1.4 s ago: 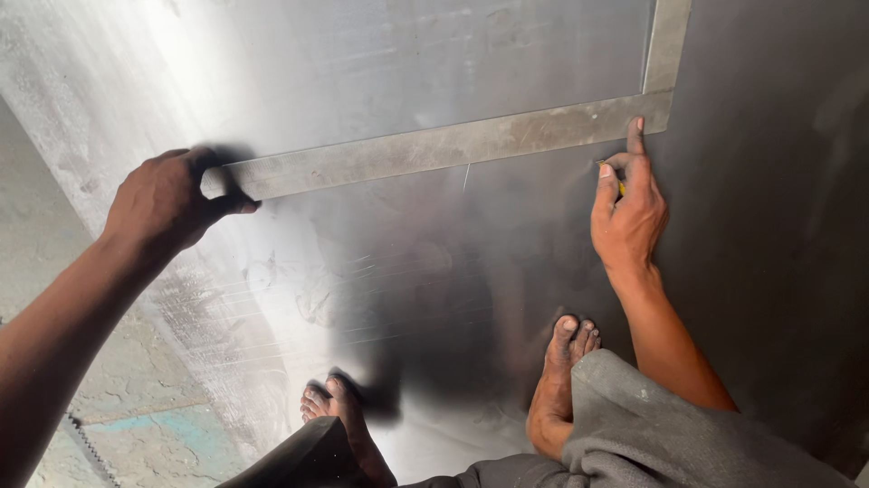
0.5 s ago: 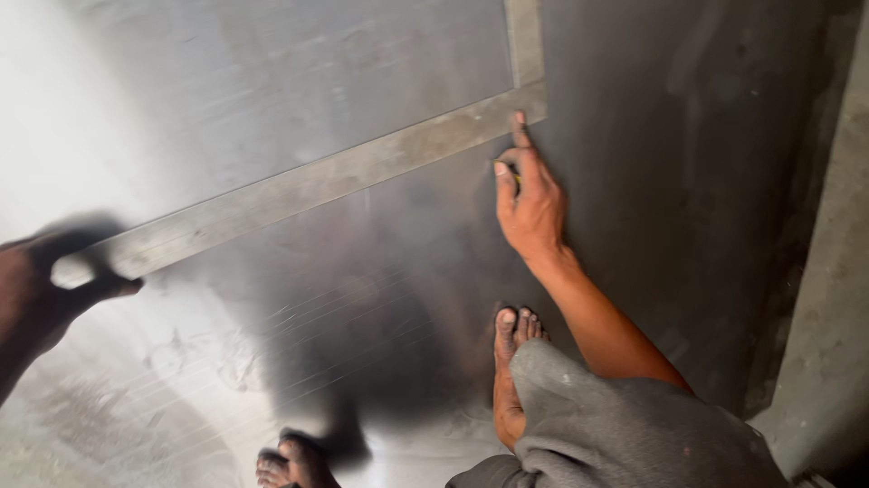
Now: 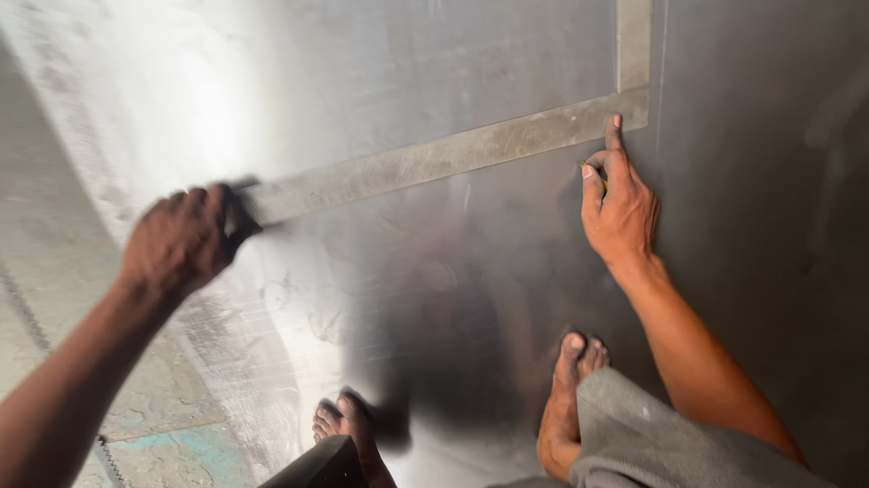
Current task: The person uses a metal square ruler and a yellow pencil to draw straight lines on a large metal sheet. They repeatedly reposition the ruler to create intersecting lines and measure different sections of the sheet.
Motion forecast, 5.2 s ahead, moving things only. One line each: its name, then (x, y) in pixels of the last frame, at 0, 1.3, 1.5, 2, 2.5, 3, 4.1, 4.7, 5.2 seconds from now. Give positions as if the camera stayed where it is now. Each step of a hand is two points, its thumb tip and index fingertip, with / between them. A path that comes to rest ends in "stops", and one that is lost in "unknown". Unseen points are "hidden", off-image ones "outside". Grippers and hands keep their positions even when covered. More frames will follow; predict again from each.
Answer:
L-shaped metal square ruler: (489, 145) (404, 22) (401, 21) (424, 30) (431, 28) (431, 16) (432, 39) (431, 25) (433, 30)
small yellow marking pencil: (603, 180) (485, 266) hidden hidden hidden hidden hidden (551, 90) (504, 20)
left hand: (252, 225)/(226, 202) (459, 230)/(409, 215) (453, 221)/(413, 213) (447, 39)/outside (448, 45)/outside (448, 44)/outside (444, 43)/outside stops
right hand: (587, 160)/(599, 138) (468, 269)/(467, 247) (456, 272)/(465, 232) (442, 288)/(469, 241) (454, 285)/(485, 235) (453, 283)/(483, 234) (451, 288)/(480, 236) (542, 89)/(531, 86) (521, 39)/(520, 32)

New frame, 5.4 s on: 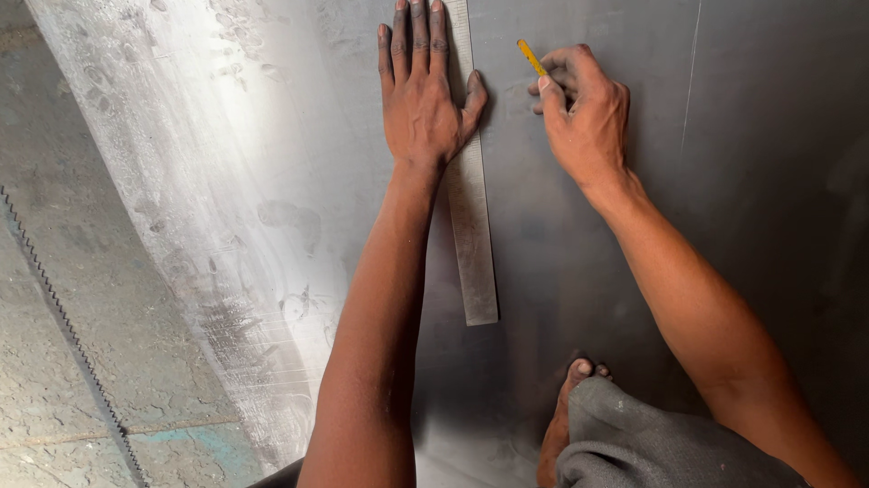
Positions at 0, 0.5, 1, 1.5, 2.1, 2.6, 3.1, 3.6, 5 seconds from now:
small yellow marking pencil: (534, 60) (504, 26) (485, 304) (481, 304) (481, 307) (484, 307) (484, 306) hidden hidden
right hand: (547, 74)/(549, 65) (517, 58)/(518, 36) (481, 307)/(455, 271) (478, 310)/(453, 274) (476, 309)/(452, 273) (477, 308)/(453, 273) (479, 309)/(454, 273) (515, 242)/(502, 216) (508, 285)/(496, 251)

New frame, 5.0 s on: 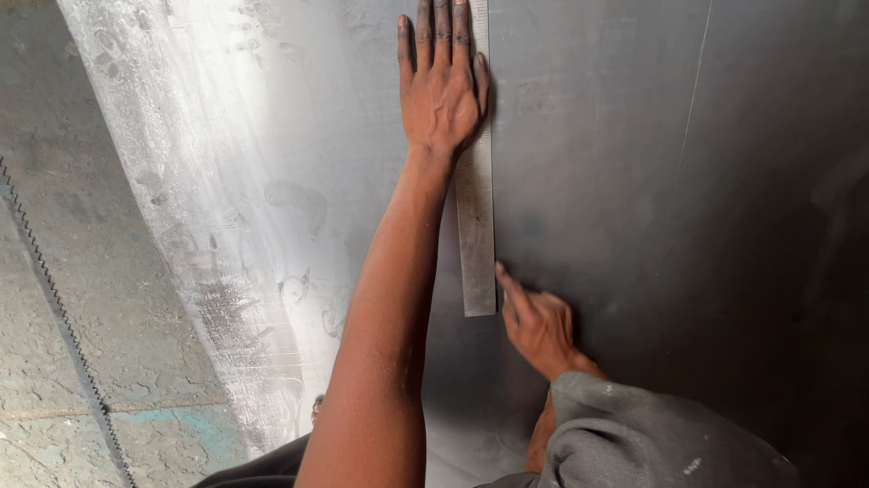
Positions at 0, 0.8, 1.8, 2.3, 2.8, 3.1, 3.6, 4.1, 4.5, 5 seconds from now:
L-shaped metal square ruler: (481, 43) (378, 96) (247, 82) (213, 29) (150, 24) (152, 28) (148, 45) (133, 42) (136, 44) (140, 45)
small yellow marking pencil: hidden (605, 212) outside (447, 34) outside outside (356, 7) (357, 60) (329, 44) (292, 49)
left hand: (477, 57)/outside (326, 295)/(289, 259) (28, 148)/outside (21, 80)/outside (22, 82)/outside (50, 69)/(26, 38) (24, 78)/(14, 52) (9, 69)/(12, 47) stops
right hand: (505, 281)/(496, 247) (616, 215)/(614, 210) (497, 11)/outside (440, 30)/(444, 18) outside outside (384, 16)/(383, 7) (344, 36)/(346, 27) (326, 49)/(327, 30) (269, 43)/(268, 31)

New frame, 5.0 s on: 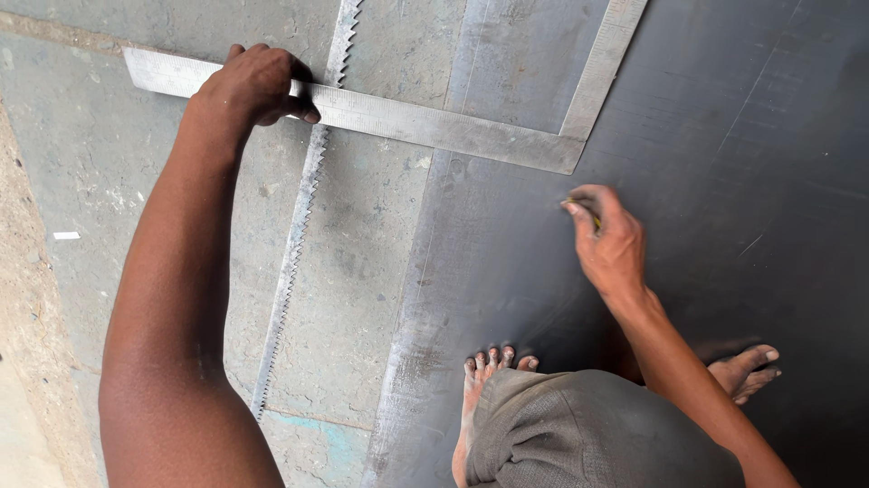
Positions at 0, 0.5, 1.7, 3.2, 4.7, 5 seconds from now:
L-shaped metal square ruler: (414, 123) (411, 127) (388, 142) (435, 192) (559, 171) (563, 178)
small yellow marking pencil: (592, 218) (536, 187) (543, 298) (668, 260) hidden hidden
left hand: (311, 120)/(315, 97) (306, 122)/(308, 99) (301, 140)/(275, 117) (383, 192)/(368, 171) (503, 177)/(490, 136) (494, 187)/(485, 145)
right hand: (573, 205)/(574, 194) (534, 191)/(537, 178) (552, 300)/(547, 297) (668, 251)/(675, 227) (630, 172)/(627, 162) (729, 178)/(725, 161)

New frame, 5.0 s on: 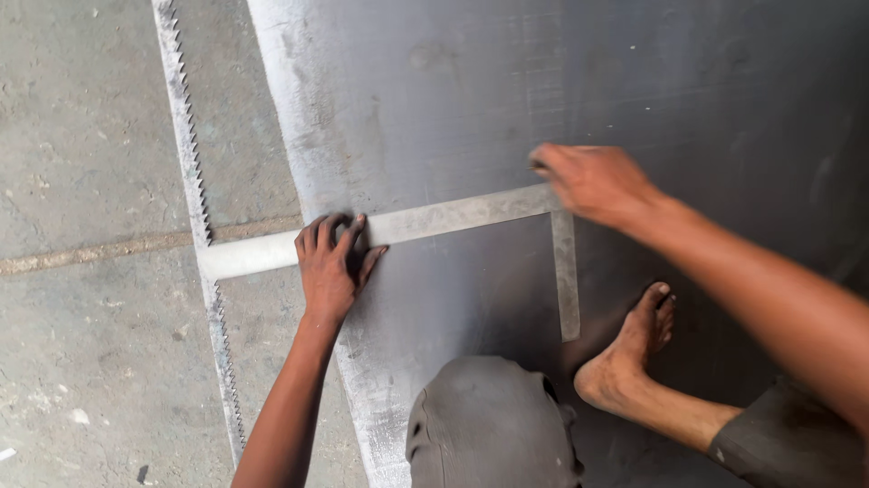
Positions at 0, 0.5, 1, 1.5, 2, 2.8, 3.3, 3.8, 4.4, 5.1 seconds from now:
L-shaped metal square ruler: (434, 220) (444, 228) (395, 181) outside outside outside outside outside outside outside
small yellow marking pencil: hidden (865, 235) (808, 172) (797, 174) (847, 50) outside outside outside outside outside
left hand: (382, 250)/(359, 219) (309, 279)/(259, 257) (237, 268)/(196, 207) outside outside outside outside outside outside outside
right hand: (551, 173)/(543, 161) outside/(863, 227) (769, 187)/(832, 132) (779, 186)/(824, 151) outside outside outside outside outside outside

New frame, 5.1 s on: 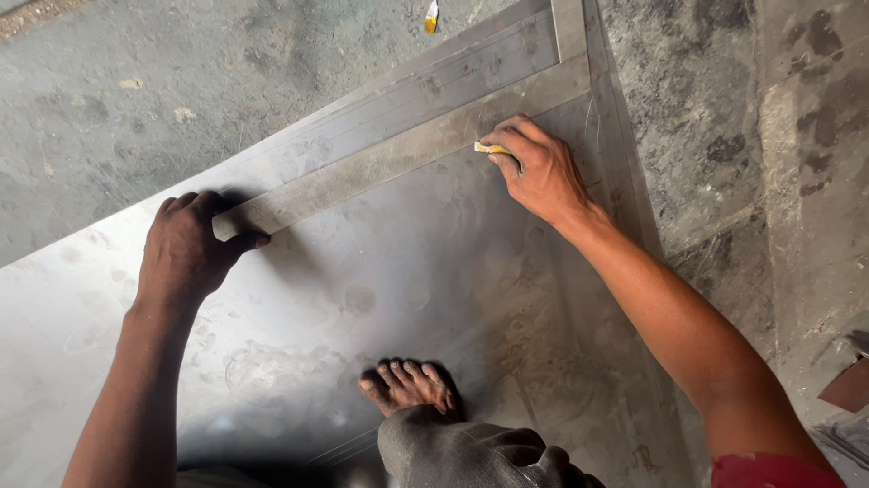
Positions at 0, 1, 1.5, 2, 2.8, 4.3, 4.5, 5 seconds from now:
L-shaped metal square ruler: (441, 136) (439, 136) (436, 134) (427, 136) (432, 132) (440, 122) (435, 126) (384, 157)
small yellow marking pencil: (492, 149) (518, 244) (533, 116) (534, 135) (302, 222) (303, 223) (302, 215) (480, 150)
left hand: (265, 241)/(235, 202) (264, 236)/(237, 196) (264, 239)/(235, 203) (231, 251)/(208, 216) (245, 242)/(212, 214) (251, 237)/(216, 205) (249, 238)/(214, 209) (190, 268)/(156, 245)
right hand: (494, 156)/(487, 143) (503, 210)/(505, 201) (539, 112)/(552, 91) (509, 123)/(518, 109) (304, 228)/(293, 216) (294, 227)/(290, 218) (307, 220)/(307, 216) (466, 157)/(478, 121)

